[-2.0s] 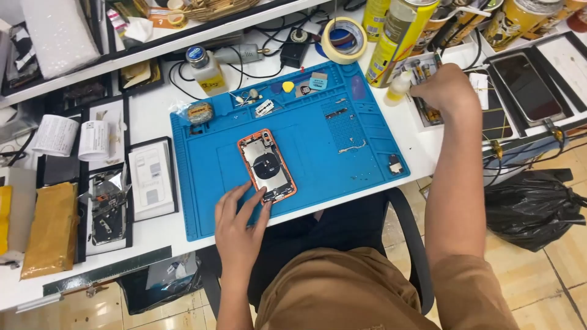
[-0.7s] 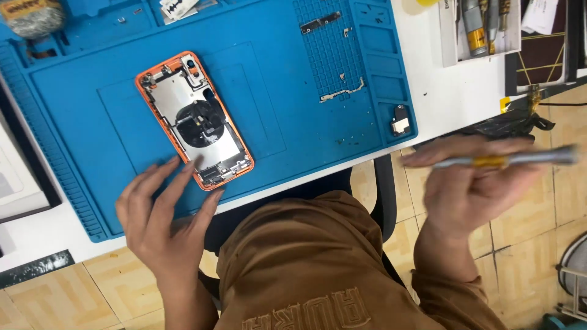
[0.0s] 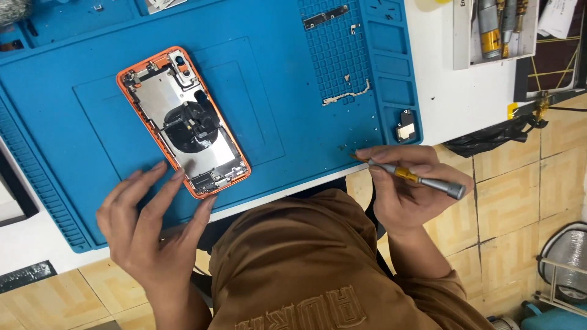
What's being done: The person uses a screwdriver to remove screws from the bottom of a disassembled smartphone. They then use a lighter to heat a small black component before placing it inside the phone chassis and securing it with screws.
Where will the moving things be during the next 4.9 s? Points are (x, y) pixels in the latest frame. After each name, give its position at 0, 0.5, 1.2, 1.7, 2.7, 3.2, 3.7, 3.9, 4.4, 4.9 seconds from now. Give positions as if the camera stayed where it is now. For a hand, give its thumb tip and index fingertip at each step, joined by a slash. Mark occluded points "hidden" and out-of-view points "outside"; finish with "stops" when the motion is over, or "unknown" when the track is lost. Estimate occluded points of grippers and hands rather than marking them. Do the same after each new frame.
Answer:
silver and gold precision screwdriver: (408, 174) (403, 169) (289, 160) (213, 129) (228, 172) (192, 234) (280, 72) (253, 147) (250, 182) (157, 217)
left hand: (212, 190)/(177, 174) (211, 192)/(178, 176) (197, 219)/(157, 204) (164, 218)/(111, 197) (158, 226)/(142, 222) (148, 231)/(134, 223) (152, 268)/(139, 243) (145, 280)/(135, 252) (172, 232)/(134, 223) (158, 222)/(154, 203)
right hand: (376, 167)/(421, 169) (367, 156)/(417, 164) (255, 162)/(297, 140) (184, 154)/(226, 71) (191, 187)/(275, 116) (165, 222)/(229, 216) (245, 83)/(243, 59) (208, 152)/(232, 130) (223, 183)/(303, 161) (182, 202)/(121, 236)

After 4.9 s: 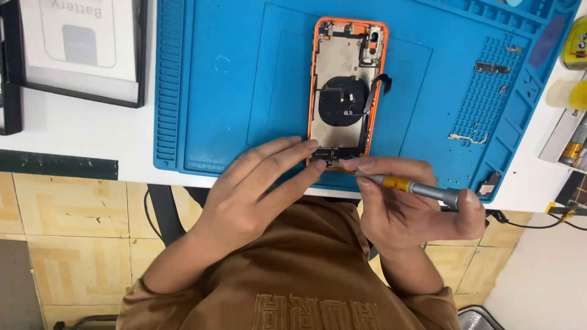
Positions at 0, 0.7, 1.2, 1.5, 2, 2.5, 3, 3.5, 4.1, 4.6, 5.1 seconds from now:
silver and gold precision screwdriver: (398, 183) (366, 176) (358, 182) (356, 181) (355, 185) (363, 184) (360, 174) (364, 180) (365, 190) (380, 184) (377, 187)
left hand: (309, 178)/(321, 159) (302, 170)/(314, 154) (300, 167)/(311, 153) (298, 166)/(310, 152) (299, 167)/(307, 152) (296, 159)/(305, 145) (304, 148)/(312, 135) (318, 129)/(317, 116) (320, 131)/(312, 125) (322, 149)/(319, 133) (337, 132)/(330, 126)
right hand: (371, 173)/(459, 199) (349, 166)/(405, 191) (345, 183)/(393, 203) (348, 180)/(390, 204) (354, 186)/(384, 215) (345, 178)/(374, 193) (335, 175)/(361, 164) (345, 178)/(363, 176) (341, 183)/(350, 167) (379, 204)/(369, 161) (377, 229)/(363, 168)

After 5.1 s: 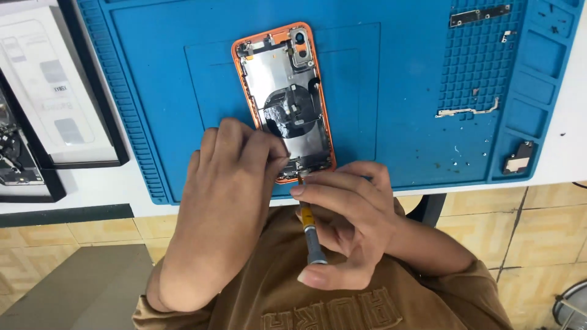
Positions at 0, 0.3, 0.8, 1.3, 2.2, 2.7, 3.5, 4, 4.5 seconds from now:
silver and gold precision screwdriver: (308, 220) (314, 219) (327, 224) (343, 237) (316, 215) (268, 219) (272, 214) (307, 211) (315, 214)
left hand: (279, 161)/(273, 155) (293, 165)/(289, 156) (311, 161)/(309, 151) (443, 134)/(446, 134) (408, 133)/(425, 111) (252, 196)/(257, 180) (248, 190)/(256, 180) (285, 194)/(288, 176) (305, 197)/(303, 185)
right hand: (304, 266)/(296, 201) (295, 261)/(309, 204) (300, 221)/(316, 280) (344, 206)/(332, 291) (318, 221)/(302, 231) (275, 207)/(260, 255) (279, 193)/(265, 246) (296, 228)/(301, 204) (294, 247)/(308, 193)

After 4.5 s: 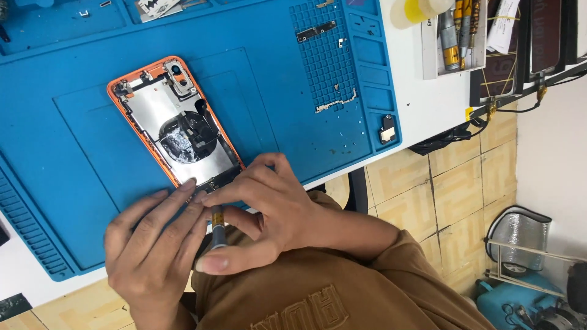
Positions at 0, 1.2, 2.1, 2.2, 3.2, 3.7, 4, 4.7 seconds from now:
silver and gold precision screwdriver: (218, 221) (427, 164) (435, 173) (406, 161) (263, 170) (283, 199) (284, 206) (280, 193)
left hand: (204, 208)/(202, 199) (223, 196)/(212, 191) (212, 217)/(179, 204) (209, 225)/(169, 214) (199, 247)/(186, 243) (207, 256)/(184, 258) (206, 256)/(180, 258) (212, 251)/(181, 258)
right hand: (205, 260)/(207, 204) (391, 153)/(480, 170) (390, 152)/(492, 184) (358, 148)/(484, 162) (234, 209)/(305, 110) (241, 225)/(345, 151) (240, 226)/(343, 169) (240, 218)/(332, 145)

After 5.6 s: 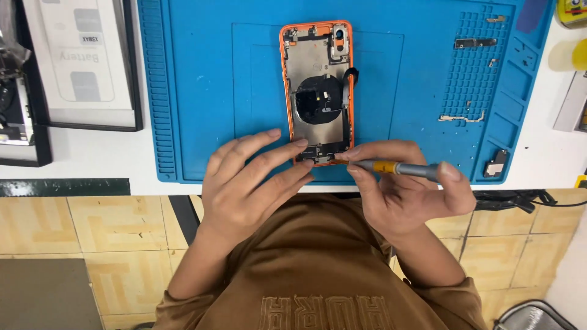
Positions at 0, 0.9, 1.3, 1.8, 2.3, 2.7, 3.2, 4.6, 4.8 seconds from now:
silver and gold precision screwdriver: (386, 167) (386, 181) (386, 189) (389, 189) (382, 185) (318, 180) (290, 166) (335, 173) (281, 153)
left hand: (310, 170)/(307, 163) (296, 158)/(296, 155) (291, 157)/(293, 152) (289, 158)/(291, 152) (293, 160)/(296, 153) (321, 162)/(322, 155) (330, 169)/(329, 163) (315, 167)/(315, 155) (335, 171)/(336, 166)
right hand: (357, 165)/(438, 174) (332, 159)/(383, 176) (331, 172)/(366, 192) (341, 174)/(365, 194) (342, 180)/(375, 194) (354, 180)/(376, 173) (348, 197)/(377, 160) (341, 172)/(362, 179) (351, 188)/(349, 166)

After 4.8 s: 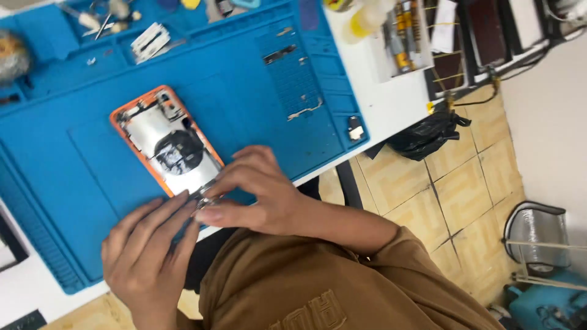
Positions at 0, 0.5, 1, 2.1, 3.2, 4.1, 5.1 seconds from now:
silver and gold precision screwdriver: (204, 204) (411, 23) (398, 40) (398, 40) (398, 40) hidden (483, 53)
small black and silver phone speaker module: (355, 128) (355, 128) (358, 125) (357, 124) (367, 121) stops
left hand: (196, 207)/(193, 204) (217, 217)/(209, 206) (225, 209)/(217, 188) (212, 206)/(198, 186) (217, 207)/(207, 189) (218, 205)/(209, 190) (213, 206)/(200, 190)
right hand: (207, 217)/(207, 197) (453, 30)/(458, 17) (366, 137)/(378, 117) (351, 131)/(363, 122) (464, 58)/(456, 53) (436, 34)/(425, 27) (445, 62)/(500, 37)

